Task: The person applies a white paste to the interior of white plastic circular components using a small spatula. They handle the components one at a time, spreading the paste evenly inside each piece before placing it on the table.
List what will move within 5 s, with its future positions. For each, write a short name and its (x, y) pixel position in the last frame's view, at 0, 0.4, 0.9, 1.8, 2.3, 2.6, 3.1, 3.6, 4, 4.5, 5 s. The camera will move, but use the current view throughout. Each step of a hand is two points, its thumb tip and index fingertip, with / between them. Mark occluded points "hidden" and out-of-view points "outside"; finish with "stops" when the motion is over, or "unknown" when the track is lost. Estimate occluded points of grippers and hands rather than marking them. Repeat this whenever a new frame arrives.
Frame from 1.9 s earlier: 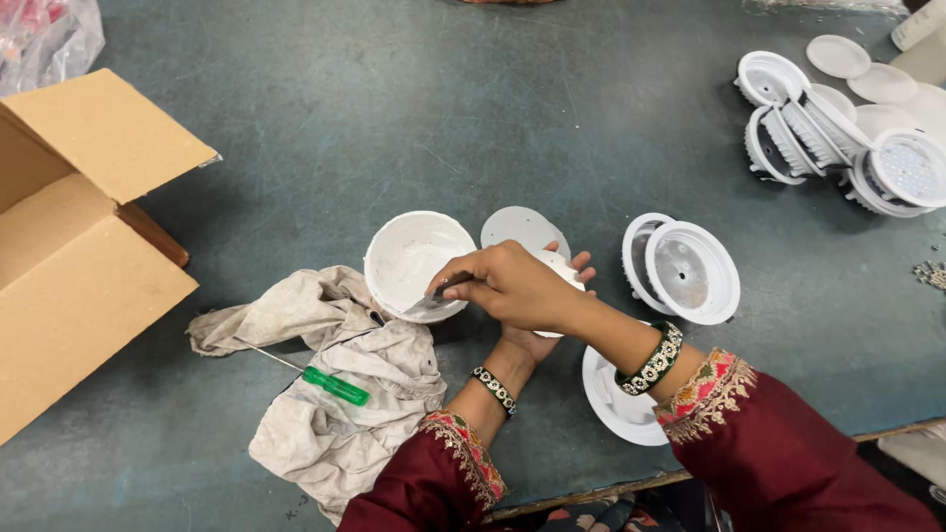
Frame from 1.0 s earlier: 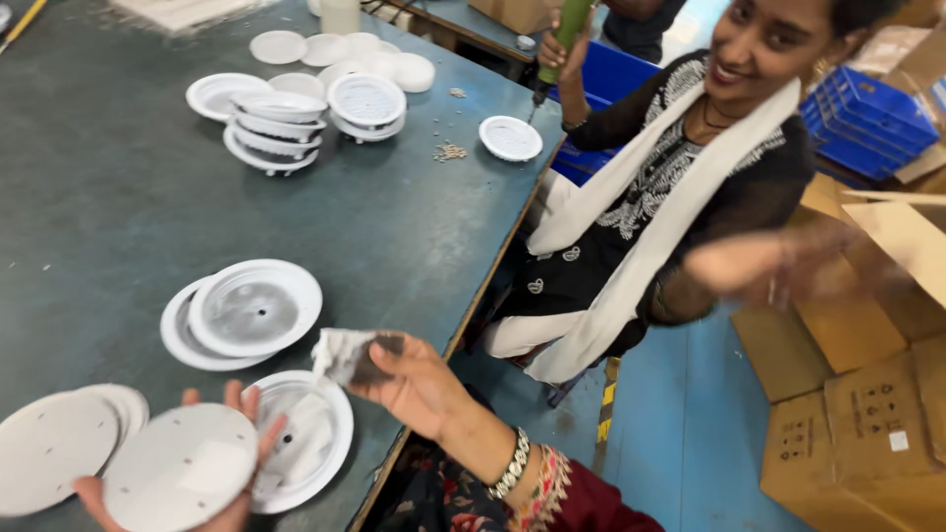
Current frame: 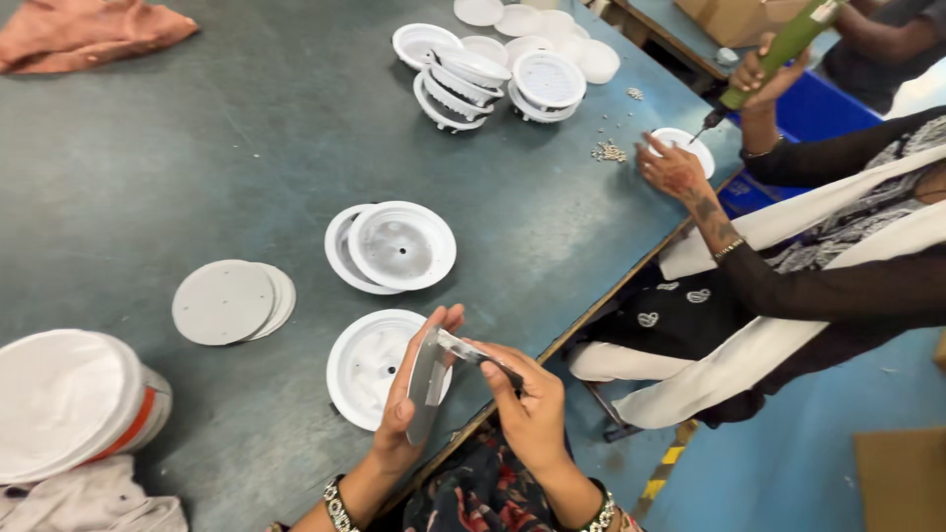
small flat metal spatula: (476, 358) (484, 357) (429, 377) (423, 395) (431, 385) (446, 370) (422, 395) (430, 353) (417, 382) (387, 394) (398, 438)
round flat LED plate: (426, 386) (444, 372) (424, 382) (399, 380) (417, 391) (425, 391) (422, 380) (413, 378) (407, 374) (405, 368) (387, 365)
left hand: (412, 402)/(443, 309) (432, 411)/(461, 314) (407, 398)/(419, 308) (344, 370)/(408, 306) (374, 389)/(429, 314) (394, 399)/(437, 313) (379, 384)/(423, 309) (363, 362)/(429, 305) (351, 355)/(420, 302) (348, 351)/(414, 300) (326, 346)/(387, 305)
right hand: (487, 366)/(478, 348) (494, 363)/(489, 345) (450, 405)/(440, 379) (471, 422)/(448, 408) (464, 406)/(450, 386) (461, 379)/(454, 357) (442, 414)/(427, 386) (468, 369)/(450, 348) (463, 396)/(440, 379) (428, 418)/(402, 398) (435, 451)/(414, 440)

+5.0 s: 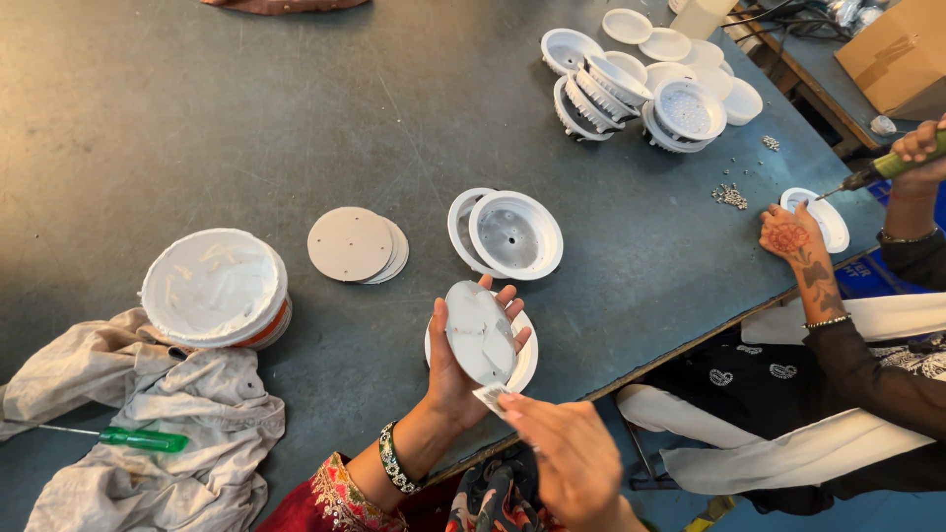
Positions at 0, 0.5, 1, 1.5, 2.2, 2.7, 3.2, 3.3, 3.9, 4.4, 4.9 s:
small flat metal spatula: (500, 400) (496, 382) (514, 355) (527, 380) (551, 392) (520, 379) (514, 407) (519, 408) (529, 354) (520, 393) (560, 350)
round flat LED plate: (480, 334) (493, 341) (491, 344) (476, 333) (468, 329) (481, 342) (470, 344) (472, 342) (492, 348) (495, 352) (506, 357)
left hand: (433, 301)/(488, 278) (454, 308)/(511, 282) (453, 304)/(514, 285) (428, 296)/(490, 274) (427, 294)/(486, 268) (447, 309)/(495, 278) (468, 357)/(453, 276) (466, 351)/(457, 274) (458, 306)/(514, 291) (468, 316)/(518, 291) (483, 337)/(535, 296)
right hand: (530, 422)/(517, 405) (531, 413)/(513, 391) (545, 385)/(534, 360) (560, 407)/(550, 387) (589, 421)/(571, 399) (553, 405)/(539, 382) (546, 429)/(538, 409) (558, 431)/(551, 414) (560, 378)/(551, 356) (557, 407)/(544, 388) (578, 365)/(573, 344)

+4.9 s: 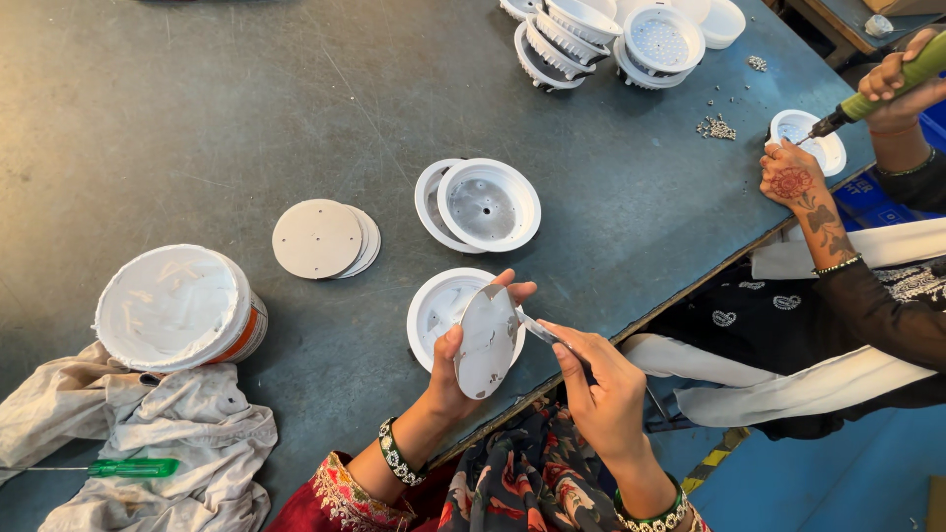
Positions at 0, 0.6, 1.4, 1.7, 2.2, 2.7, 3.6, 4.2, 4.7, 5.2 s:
small flat metal spatula: (538, 330) (517, 314) (517, 335) (523, 373) (528, 314) (567, 327) (691, 388) (689, 380) (677, 397) (659, 402)
round flat LED plate: (486, 341) (481, 338) (470, 330) (470, 329) (482, 339) (478, 335) (467, 327) (523, 311) (624, 195) (624, 195)
white round plastic housing: (463, 324) (463, 324) (463, 324) (463, 324) (463, 324) (463, 324) (463, 324) (520, 307) (625, 193) (625, 193)
white round plastic housing: (489, 205) (489, 205) (489, 205) (489, 205) (489, 205) (489, 205) (489, 205) (489, 205) (469, 202) (472, 225)
left hand: (453, 327)/(510, 275) (442, 310)/(502, 275) (425, 300)/(493, 271) (427, 300)/(488, 272) (454, 334)/(506, 274) (440, 311)/(499, 271) (435, 316)/(399, 273) (466, 316)/(452, 304) (537, 269)/(535, 231) (481, 288)/(494, 275)
right hand: (559, 344)/(551, 322) (553, 341)/(539, 319) (550, 355)/(535, 338) (550, 391)/(538, 375) (545, 328)/(541, 306) (597, 352)/(592, 330) (710, 400)/(707, 382) (719, 384)/(699, 368) (708, 401)/(688, 382) (689, 406)/(668, 385)

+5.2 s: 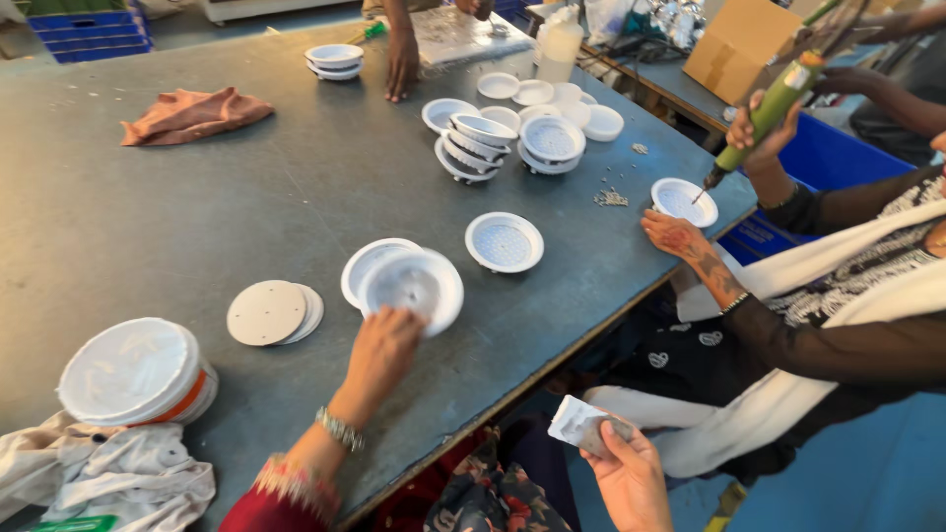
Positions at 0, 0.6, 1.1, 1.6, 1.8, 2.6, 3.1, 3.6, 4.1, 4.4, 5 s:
small flat metal spatula: (587, 427) (617, 380) (630, 367) (618, 363) (614, 361) (182, 327) (169, 338) (159, 348) (149, 356) (126, 352) (74, 344)
round flat LED plate: (504, 244) (504, 244) (445, 214) (412, 91) (412, 91) hidden hidden hidden hidden hidden hidden
white round plastic housing: (504, 242) (504, 242) (443, 215) (411, 92) (411, 92) hidden hidden hidden hidden hidden hidden
white round plastic housing: (412, 291) (399, 389) (399, 389) (399, 389) (399, 389) (438, 369) (448, 371) stops
left hand: (413, 339)/(423, 326) (526, 321)/(535, 293) (441, 254)/(447, 246) (430, 177)/(427, 163) (422, 205)/(411, 192) (358, 356)/(353, 333) (359, 356)/(356, 339) (360, 354)/(358, 337) (360, 351)/(358, 337) (365, 353)/(359, 345) (362, 353)/(362, 337)
right hand: (611, 425)/(594, 410) (640, 381)/(627, 368) (659, 204)/(657, 216) (673, 212)/(681, 211) (668, 271)/(660, 268) (218, 325)/(171, 321) (167, 353)/(173, 351) (160, 359)/(169, 353) (167, 330)/(150, 359) (165, 360)/(177, 355) (93, 329)/(66, 338)

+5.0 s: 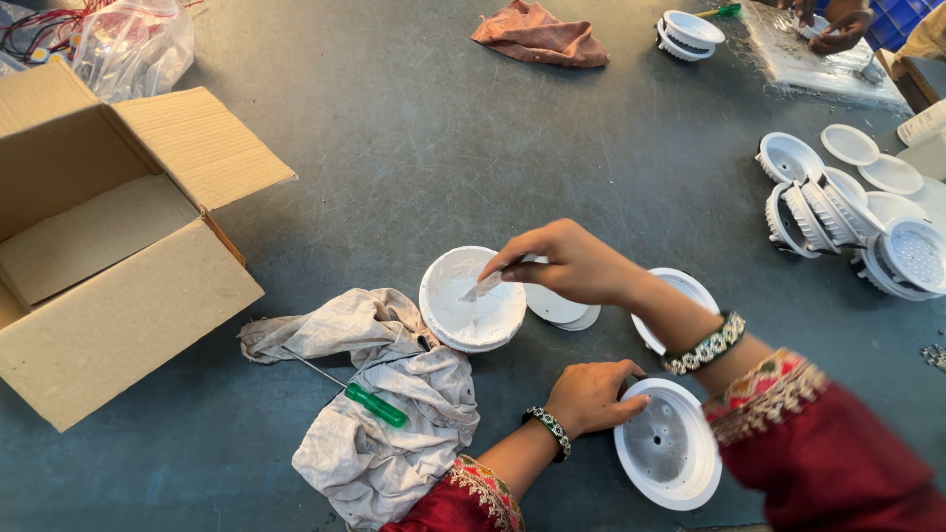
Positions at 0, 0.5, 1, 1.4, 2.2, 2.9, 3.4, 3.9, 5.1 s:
small flat metal spatula: (486, 284) (736, 452) (691, 441) (670, 420) (661, 419) (660, 418) (648, 436) (695, 445) (684, 425)
white round plastic housing: (667, 443) (643, 453) (639, 444) (645, 441) (647, 445) (646, 444) (645, 442) (638, 439) (636, 427)
left hand: (647, 404)/(639, 380) (638, 402)/(631, 382) (643, 402)/(648, 390) (648, 402)/(657, 390) (645, 403)/(657, 391) (643, 401)/(655, 390) (640, 397)/(652, 390) (633, 397)/(644, 388) (644, 404)/(645, 383)
right hand: (506, 280)/(483, 275) (760, 475)/(746, 449) (708, 465)/(703, 443) (689, 445)/(683, 424) (669, 449)/(666, 424) (675, 444)/(673, 417) (656, 477)/(645, 442) (720, 477)/(714, 452) (696, 453)/(696, 429)

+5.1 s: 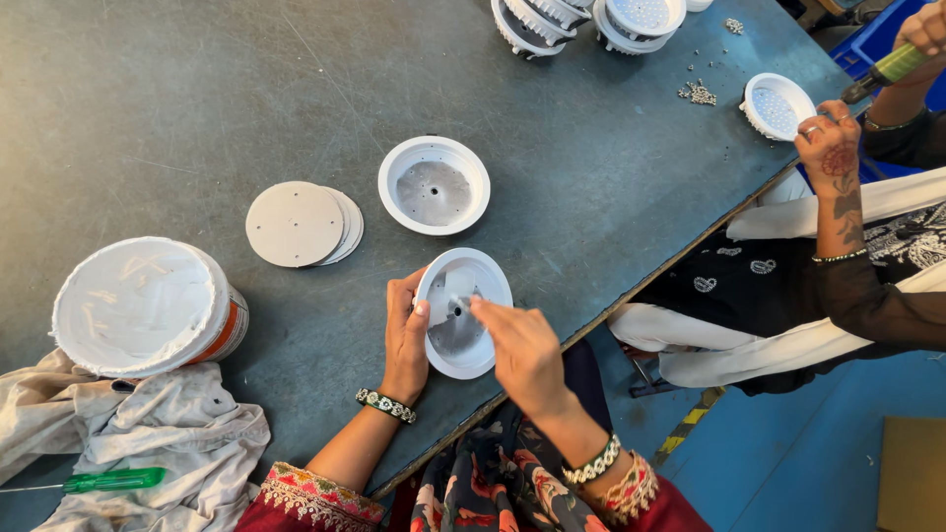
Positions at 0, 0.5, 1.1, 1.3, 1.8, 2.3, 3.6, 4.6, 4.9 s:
small flat metal spatula: (466, 303) (439, 315) (521, 319) (507, 315) (475, 319) (451, 320) (430, 312) (483, 317) (436, 301)
white round plastic housing: (463, 313) (464, 312) (445, 306) (442, 313) (445, 336) (442, 336) (442, 332) (435, 313) (441, 323)
left hand: (423, 303)/(433, 275) (421, 300)/(433, 274) (379, 274)/(392, 285) (396, 280)/(406, 275) (412, 297)/(431, 281) (410, 307)/(430, 284) (405, 300)/(426, 282) (400, 293)/(403, 279) (402, 295)/(411, 277)
right hand: (489, 322)/(476, 301) (471, 333)/(451, 311) (531, 321)/(522, 310) (527, 317)/(518, 305) (507, 328)/(492, 314) (482, 345)/(456, 329) (453, 329)/(436, 310) (502, 328)/(495, 312) (465, 315)/(445, 300)

